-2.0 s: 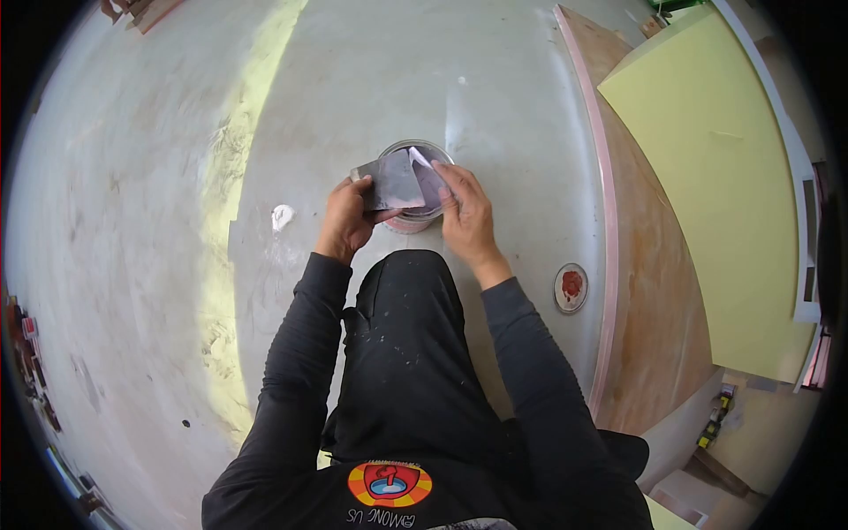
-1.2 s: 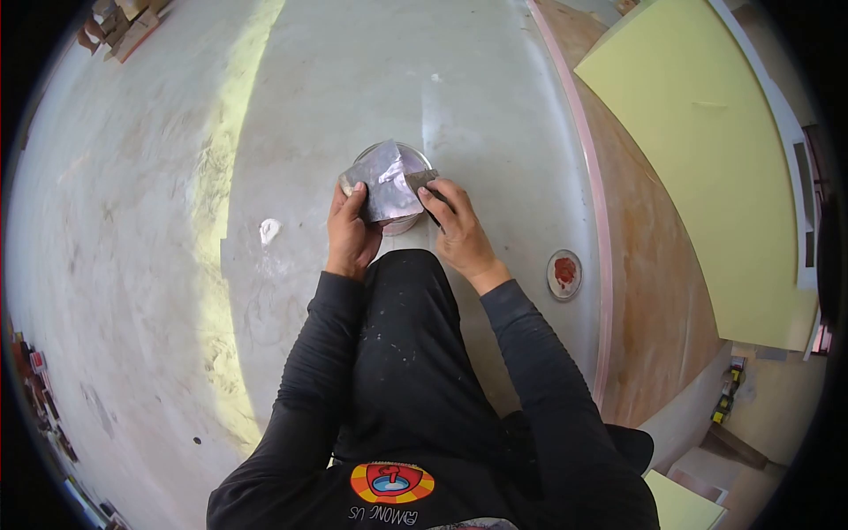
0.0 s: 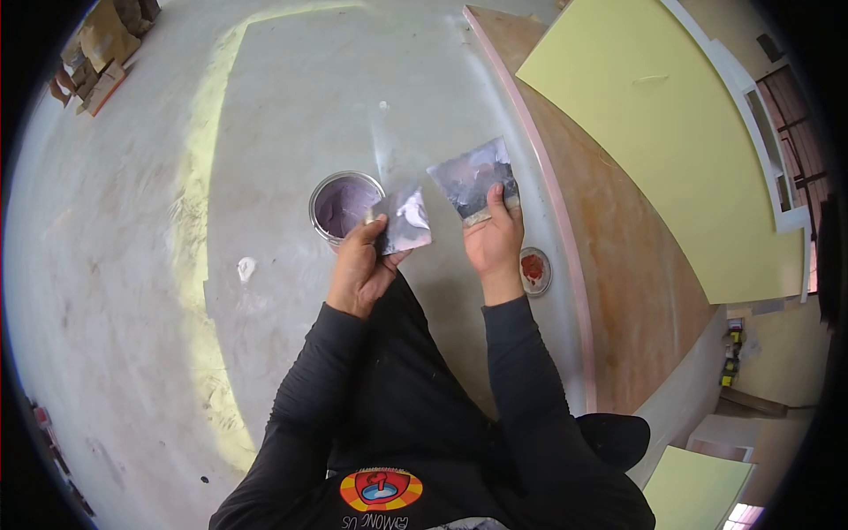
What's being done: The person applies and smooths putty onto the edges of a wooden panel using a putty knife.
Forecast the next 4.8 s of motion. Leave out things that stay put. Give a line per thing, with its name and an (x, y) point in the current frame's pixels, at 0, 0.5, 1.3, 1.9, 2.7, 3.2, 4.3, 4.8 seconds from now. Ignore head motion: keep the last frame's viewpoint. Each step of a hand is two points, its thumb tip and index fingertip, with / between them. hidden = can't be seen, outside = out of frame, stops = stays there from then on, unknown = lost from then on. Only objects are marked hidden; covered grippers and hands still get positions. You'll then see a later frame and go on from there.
metal putty scraper blade: (399, 221) (407, 199) (468, 222) (453, 230) (513, 250) (558, 267) (655, 424) (634, 466)
metal putty scraper blade: (474, 179) (499, 199) (528, 296) (532, 281) (568, 271) (612, 322) (644, 462) (644, 463)
left hand: (382, 215)/(395, 206) (386, 203)/(387, 184) (447, 216)/(448, 204) (436, 225)/(436, 211) (496, 236)/(505, 237) (550, 251)/(557, 245) (651, 425)/(655, 408) (633, 469)/(635, 459)
right hand: (496, 183)/(487, 164) (519, 206)/(515, 187) (529, 307)/(528, 289) (532, 291)/(535, 278) (571, 283)/(577, 259) (607, 355)/(604, 321) (653, 468)/(650, 458) (652, 468)/(648, 461)

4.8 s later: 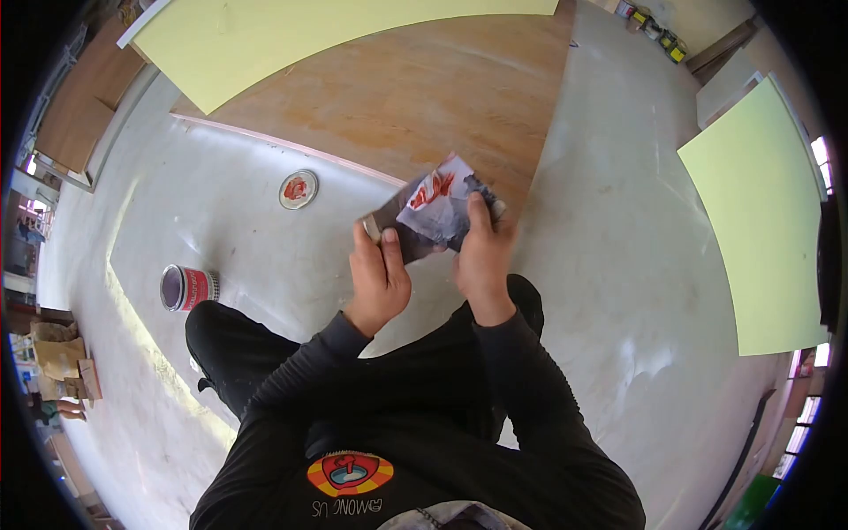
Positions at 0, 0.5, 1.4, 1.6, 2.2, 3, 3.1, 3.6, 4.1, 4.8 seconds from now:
metal putty scraper blade: (396, 225) (438, 187) (580, 214) (585, 209) (579, 184) (558, 148) (558, 147) (565, 127) (567, 107) (567, 119)
metal putty scraper blade: (448, 203) (477, 205) (624, 224) (619, 245) (603, 229) (581, 167) (583, 174) (616, 129) (630, 156) (634, 127)
left hand: (390, 232)/(384, 219) (425, 196)/(432, 179) (574, 197)/(581, 189) (573, 191)/(587, 184) (569, 187)/(572, 181) (541, 137)/(550, 131) (541, 136)/(551, 131) (552, 115)/(559, 110) (547, 97)/(559, 90) (547, 107)/(558, 104)
right hand: (475, 193)/(464, 191) (492, 243)/(477, 210) (627, 273)/(619, 233) (607, 283)/(614, 243) (616, 241)/(611, 237) (575, 176)/(589, 148) (577, 192)/(589, 158) (620, 170)/(600, 131) (627, 178)/(629, 150) (641, 142)/(645, 133)

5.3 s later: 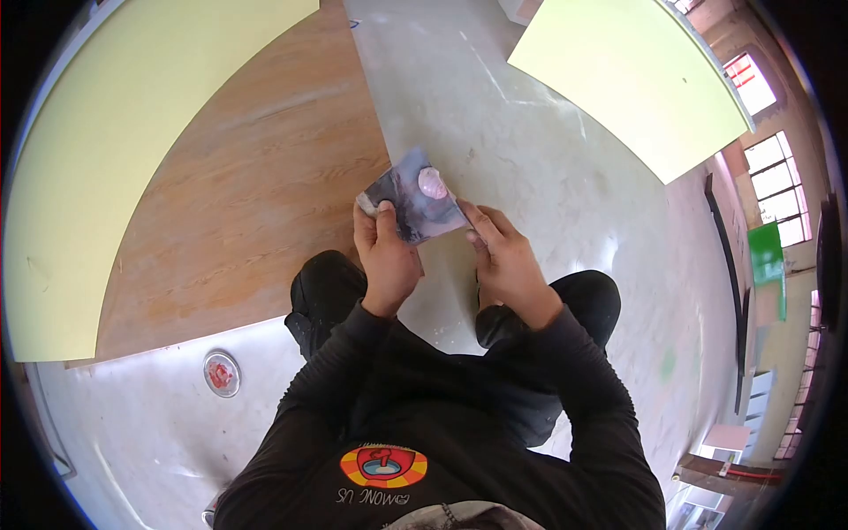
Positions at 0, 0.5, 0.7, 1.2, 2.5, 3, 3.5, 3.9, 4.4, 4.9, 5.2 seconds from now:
metal putty scraper blade: (412, 197) (402, 207) (402, 206) (396, 191) (403, 209) (399, 209) (398, 199) (402, 215) (401, 208) stops
metal putty scraper blade: (468, 219) (455, 192) (440, 198) (465, 232) (463, 209) (445, 210) (459, 230) (486, 170) (458, 231) (455, 200) (457, 213)
left hand: (385, 202)/(386, 183) (389, 210)/(390, 192) (384, 202)/(391, 186) (372, 201)/(371, 186) (382, 215)/(381, 193) (378, 210)/(383, 192) (378, 212)/(374, 195) (380, 221)/(381, 198) (372, 212)/(372, 194) (386, 217)/(389, 199) (375, 209)/(378, 191)
right hand: (477, 235)/(464, 203) (480, 235)/(448, 212) (481, 241)/(446, 208) (496, 223)/(484, 220) (489, 252)/(456, 224) (490, 253)/(448, 219) (477, 227)/(467, 222) (511, 183)/(501, 161) (472, 247)/(455, 210) (493, 246)/(453, 217) (491, 250)/(454, 218)

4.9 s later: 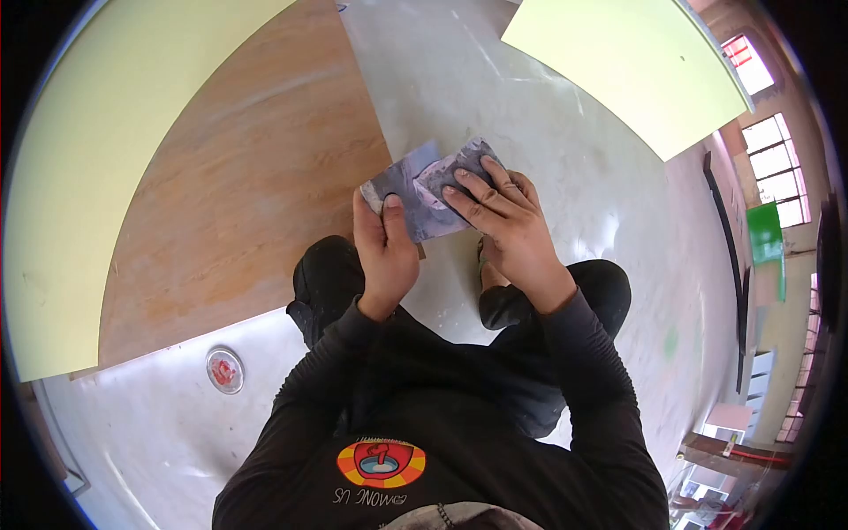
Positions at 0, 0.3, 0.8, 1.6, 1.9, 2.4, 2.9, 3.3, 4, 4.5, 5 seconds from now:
metal putty scraper blade: (405, 192) (404, 187) (407, 179) (416, 182) (413, 186) (416, 184) (412, 174) (436, 208) (409, 177) (417, 182) (390, 164)
metal putty scraper blade: (460, 178) (462, 191) (467, 211) (476, 204) (482, 178) (459, 187) (484, 211) (516, 155) (497, 193) (470, 172) (513, 185)
left hand: (388, 198)/(390, 179) (376, 190)/(378, 171) (386, 194)/(381, 176) (387, 189)/(384, 169) (385, 190)/(387, 176) (397, 187)/(403, 167) (391, 187)/(387, 167) (418, 211)/(416, 190) (382, 180)/(384, 163) (395, 179)/(403, 162) (363, 180)/(360, 162)
right hand: (502, 224)/(459, 195) (498, 229)/(460, 196) (487, 210)/(480, 199) (473, 209)/(469, 182) (515, 218)/(487, 186) (495, 227)/(459, 192) (511, 205)/(496, 199) (550, 160)/(535, 146) (501, 220)/(484, 185) (510, 211)/(474, 181) (530, 190)/(520, 186)

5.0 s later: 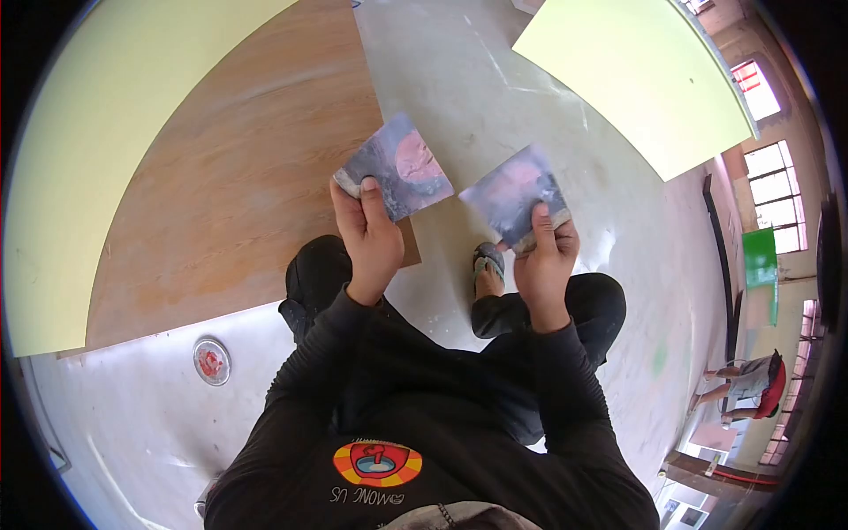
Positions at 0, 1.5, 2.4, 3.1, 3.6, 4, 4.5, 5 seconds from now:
metal putty scraper blade: (395, 168) (448, 136) (422, 130) (427, 158) (420, 153) (415, 160) (391, 158) (392, 165)
metal putty scraper blade: (517, 199) (513, 128) (469, 144) (469, 124) (457, 162) (458, 130) (461, 168) (447, 161)
left hand: (366, 182)/(364, 163) (424, 137)/(427, 125) (412, 139)/(410, 135) (413, 164)/(409, 154) (407, 157)/(404, 150) (402, 169)/(400, 160) (377, 166)/(373, 159) (383, 172)/(378, 165)
right hand: (534, 205)/(524, 200) (546, 161)/(513, 139) (480, 139)/(472, 137) (486, 129)/(479, 124) (462, 162)/(454, 150) (469, 135)/(460, 124) (467, 173)/(458, 160) (464, 175)/(448, 163)

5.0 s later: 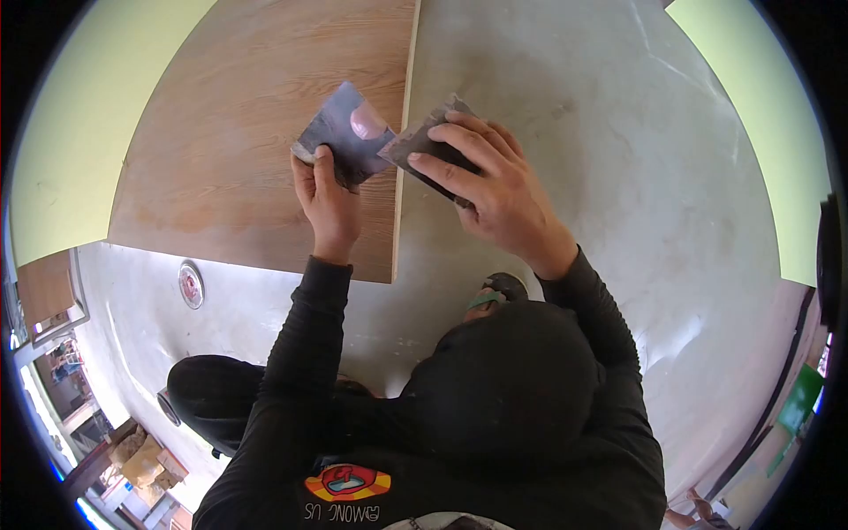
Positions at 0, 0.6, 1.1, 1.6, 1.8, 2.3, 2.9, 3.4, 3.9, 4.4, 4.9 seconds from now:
metal putty scraper blade: (346, 134) (269, 130) (270, 132) (270, 143) (277, 148) (274, 152) (277, 163) (278, 156) (285, 152) (292, 154) (364, 160)
metal putty scraper blade: (432, 147) (427, 205) (413, 257) (410, 246) (412, 289) (406, 292) (406, 281) (406, 247) (415, 263) (405, 281) (413, 173)
left hand: (320, 148)/(322, 132) (239, 150)/(233, 132) (244, 151)/(236, 128) (238, 157)/(237, 135) (240, 154)/(240, 132) (236, 156)/(236, 131) (240, 153)/(244, 125) (237, 157)/(238, 135) (244, 151)/(245, 129) (255, 159)/(257, 138) (342, 164)/(351, 146)
right hand: (469, 180)/(422, 156) (441, 229)/(423, 201) (425, 268)/(410, 247) (423, 256)/(404, 235) (425, 301)/(404, 282) (418, 302)/(402, 286) (418, 289)/(398, 268) (415, 259)/(402, 235) (423, 285)/(405, 260) (413, 288)/(397, 267) (433, 184)/(395, 159)

